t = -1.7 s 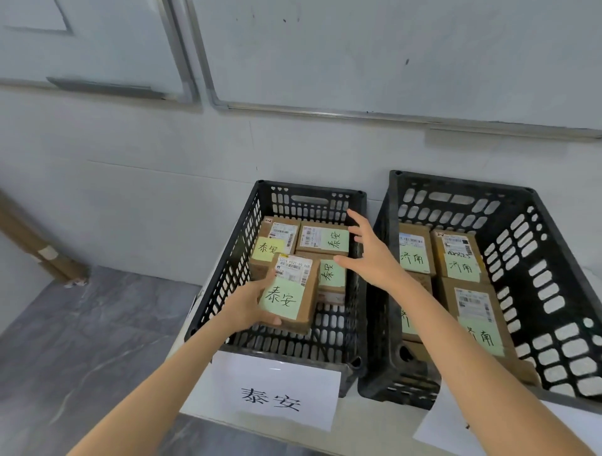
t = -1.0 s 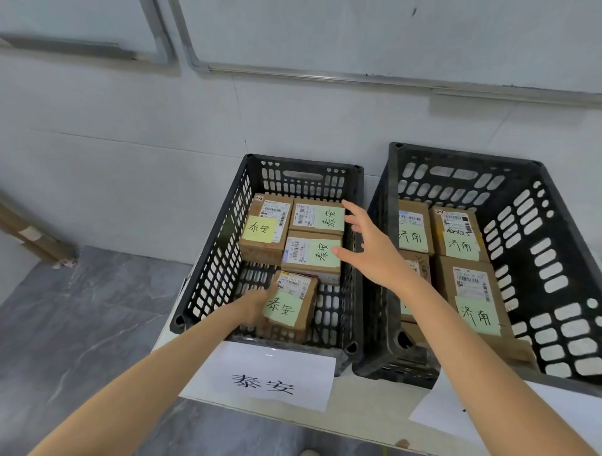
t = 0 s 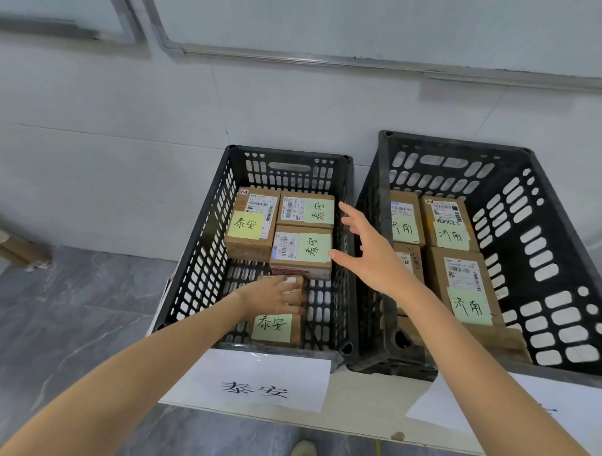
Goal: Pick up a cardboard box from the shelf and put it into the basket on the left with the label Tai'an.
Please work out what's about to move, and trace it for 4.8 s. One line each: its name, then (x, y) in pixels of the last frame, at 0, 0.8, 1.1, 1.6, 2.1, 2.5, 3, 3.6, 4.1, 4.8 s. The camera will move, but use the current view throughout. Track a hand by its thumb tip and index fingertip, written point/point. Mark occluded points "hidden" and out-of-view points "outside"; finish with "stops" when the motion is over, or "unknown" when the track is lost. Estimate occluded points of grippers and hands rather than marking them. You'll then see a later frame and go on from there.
small cardboard box with green Tai'an note: (277, 315) (301, 293) (300, 295) (301, 315) stops
left hand: (260, 300)/(305, 303) (301, 313)/(303, 264) (306, 290)/(297, 253) (279, 264)/(254, 212) unknown

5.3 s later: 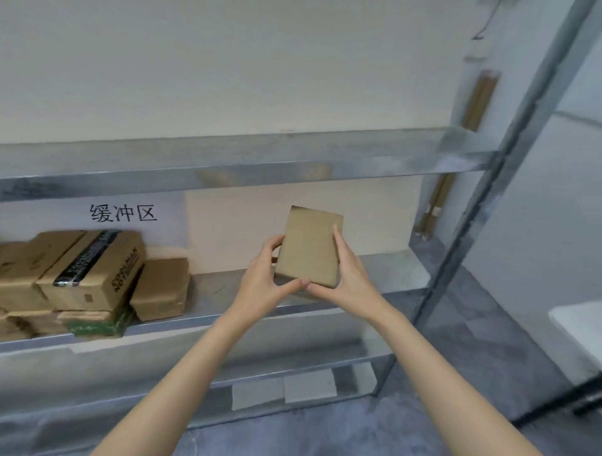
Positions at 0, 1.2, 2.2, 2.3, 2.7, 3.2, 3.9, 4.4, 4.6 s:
cardboard box with green Tai'an note and beige barcode label: (309, 246) outside outside outside outside outside outside outside outside
left hand: (311, 282)/(291, 236) outside outside outside outside outside outside outside outside
right hand: (300, 283)/(336, 223) outside outside outside outside outside outside outside outside

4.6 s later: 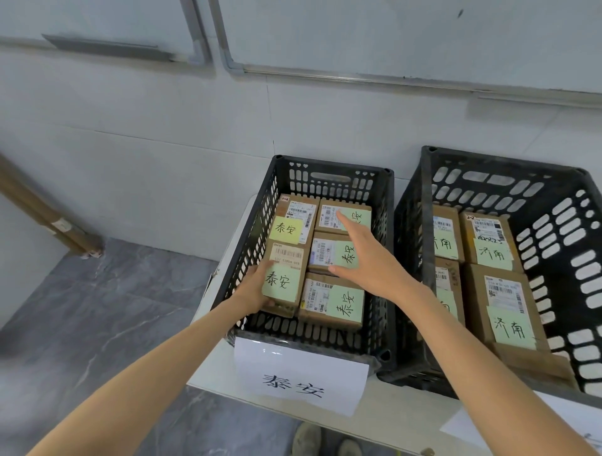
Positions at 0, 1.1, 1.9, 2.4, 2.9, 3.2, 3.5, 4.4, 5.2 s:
cardboard box with green Tai'an note and beige barcode label: (283, 276) (280, 282) (284, 302) stops
left hand: (270, 304)/(271, 256) (281, 296)/(279, 271) (191, 356)/(150, 296) unknown
right hand: (327, 267)/(338, 208) (325, 277)/(333, 218) (246, 388)/(254, 279) unknown

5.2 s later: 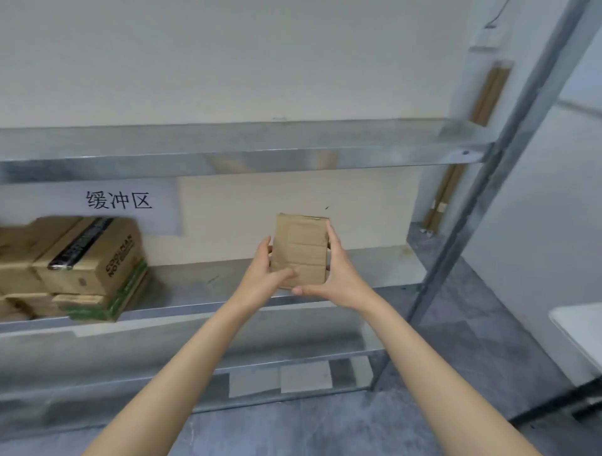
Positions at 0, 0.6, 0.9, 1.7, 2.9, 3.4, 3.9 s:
cardboard box with green Tai'an note and yellow-cornered label: (300, 250) outside outside outside outside outside outside
left hand: (299, 273)/(274, 234) outside outside outside outside outside outside
right hand: (291, 291)/(329, 221) outside outside outside outside outside outside

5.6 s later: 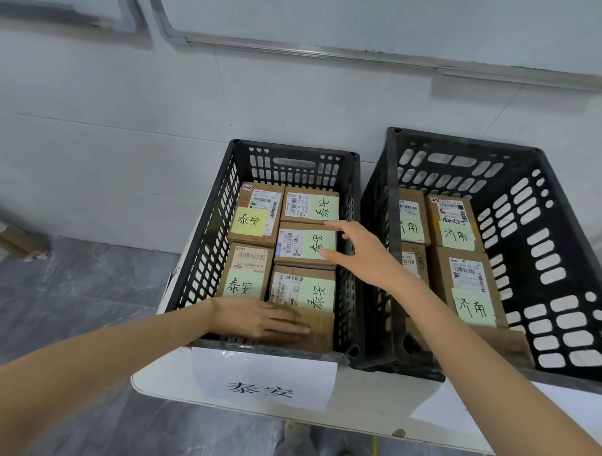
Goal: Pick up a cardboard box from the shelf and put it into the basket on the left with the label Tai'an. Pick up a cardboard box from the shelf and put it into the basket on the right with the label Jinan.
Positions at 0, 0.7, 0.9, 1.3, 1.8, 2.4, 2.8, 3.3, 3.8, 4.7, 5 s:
left hand: (273, 337)/(298, 339) (273, 294)/(299, 267) (266, 268)/(266, 228) (111, 417)/(10, 346) unknown
right hand: (320, 249)/(324, 220) (309, 247)/(311, 214) (296, 254)/(298, 210) (194, 393)/(188, 253) unknown

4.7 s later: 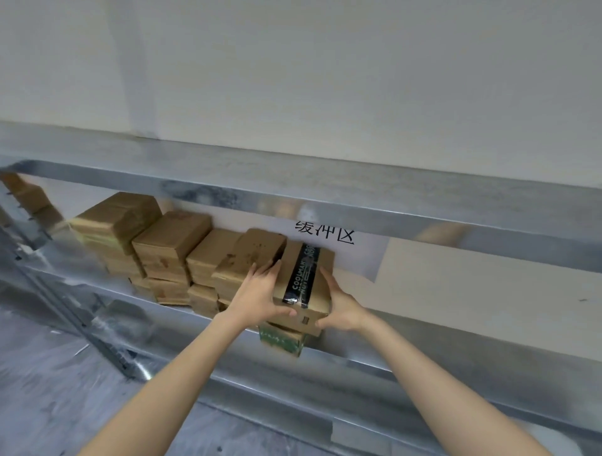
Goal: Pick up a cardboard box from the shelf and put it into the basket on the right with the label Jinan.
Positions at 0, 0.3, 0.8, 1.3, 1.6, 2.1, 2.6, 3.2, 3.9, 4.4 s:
cardboard box with black tape and Jinan note: (304, 285) (323, 289) (480, 354) outside hidden hidden hidden hidden hidden hidden
left hand: (300, 313)/(279, 258) (313, 325)/(304, 256) (488, 347)/(469, 309) unknown
right hand: (318, 325)/(322, 265) (315, 335)/(344, 273) (491, 372)/(590, 348) unknown

